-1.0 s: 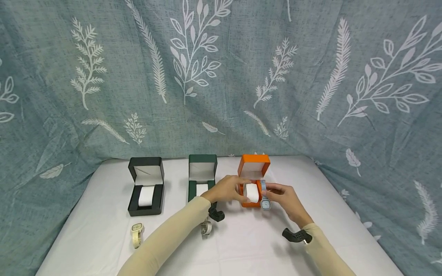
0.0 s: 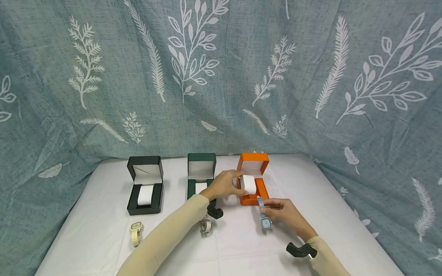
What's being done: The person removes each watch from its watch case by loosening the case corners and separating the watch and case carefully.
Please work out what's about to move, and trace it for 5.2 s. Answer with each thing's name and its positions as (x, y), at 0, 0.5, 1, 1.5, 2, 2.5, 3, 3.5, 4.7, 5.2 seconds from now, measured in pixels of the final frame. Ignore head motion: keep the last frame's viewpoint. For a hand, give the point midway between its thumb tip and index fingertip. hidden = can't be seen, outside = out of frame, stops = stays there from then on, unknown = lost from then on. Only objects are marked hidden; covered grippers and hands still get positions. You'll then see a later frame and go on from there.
light blue wristwatch: (264, 217) (263, 226) stops
right hand: (265, 205) (264, 212) (262, 217) (263, 218) (265, 217) (271, 199) (269, 188) (266, 186) stops

